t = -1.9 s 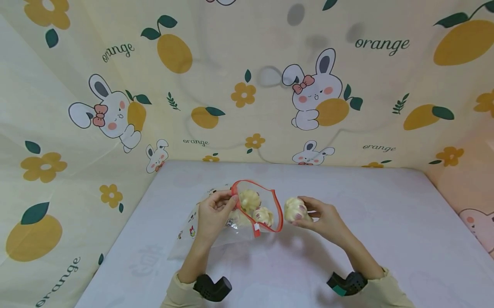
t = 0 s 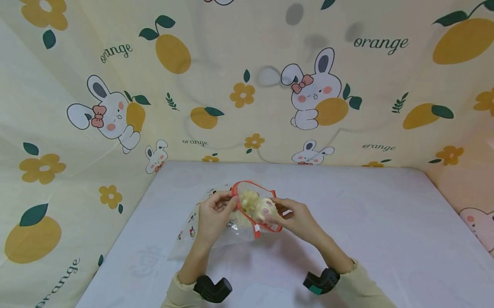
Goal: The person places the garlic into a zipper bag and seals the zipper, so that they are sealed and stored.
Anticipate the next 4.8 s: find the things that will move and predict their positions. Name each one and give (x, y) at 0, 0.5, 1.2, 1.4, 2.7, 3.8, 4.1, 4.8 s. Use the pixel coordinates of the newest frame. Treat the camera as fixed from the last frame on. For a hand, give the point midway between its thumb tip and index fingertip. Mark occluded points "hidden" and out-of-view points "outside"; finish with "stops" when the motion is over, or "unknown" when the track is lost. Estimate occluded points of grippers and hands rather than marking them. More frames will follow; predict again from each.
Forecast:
clear cartoon-print zipper bag with red seal: (228, 219) (228, 219) (230, 220) (230, 220) (232, 221) (234, 220) (234, 222) (238, 225)
white garlic bulb: (266, 210) (255, 211) (246, 215) (246, 215) hidden hidden hidden hidden
left hand: (242, 198) (242, 197) (243, 197) (243, 197) (248, 200) (272, 219) (276, 223) (284, 230)
right hand: (273, 209) (268, 212) (278, 214) (283, 215) (283, 229) (289, 223) stops

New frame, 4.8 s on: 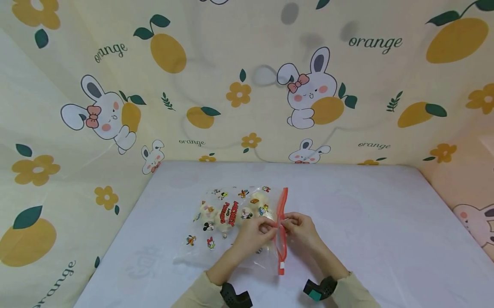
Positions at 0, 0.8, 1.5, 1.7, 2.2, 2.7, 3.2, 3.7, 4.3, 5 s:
left hand: (281, 228) (290, 219) (293, 232) (294, 244) (290, 270) (285, 270) (286, 269) (293, 261) stops
right hand: (286, 220) (294, 215) (302, 228) (303, 235) (303, 266) (293, 264) (281, 251) stops

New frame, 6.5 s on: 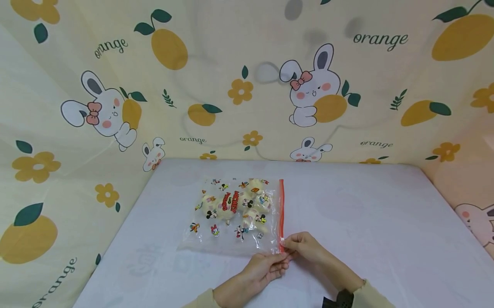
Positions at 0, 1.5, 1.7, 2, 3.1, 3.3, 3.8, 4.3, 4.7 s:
right hand: (285, 246) (283, 234) (284, 233) (283, 232) (282, 226) (282, 226) (282, 223) (282, 220) (282, 218)

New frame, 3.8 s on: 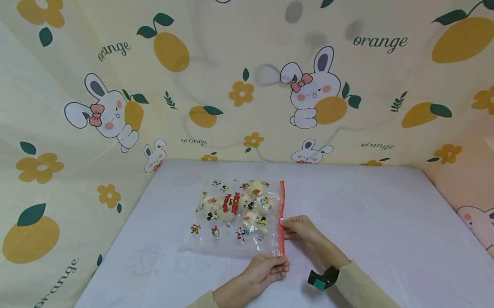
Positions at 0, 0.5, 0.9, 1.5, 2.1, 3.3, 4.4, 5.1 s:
right hand: (283, 225) (283, 222) (283, 220) (282, 218) (283, 213) (282, 210) (284, 206) (284, 204)

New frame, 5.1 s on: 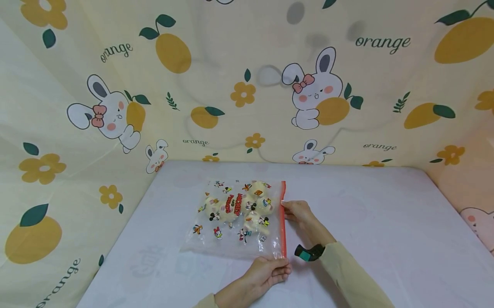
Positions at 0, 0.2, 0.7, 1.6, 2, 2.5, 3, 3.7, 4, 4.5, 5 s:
clear cartoon-print zipper bag with red seal: (238, 218) (238, 218) (238, 218) (239, 218) (240, 219) (242, 220) (242, 222) (243, 223) stops
left hand: (295, 261) (295, 261) (295, 261) (296, 261) (297, 263) (300, 267) (301, 269) (301, 271) (302, 274) (303, 277) (303, 279)
right hand: (286, 205) (286, 204) (286, 203) (287, 200) (289, 198) (290, 197) (292, 196) (293, 195) stops

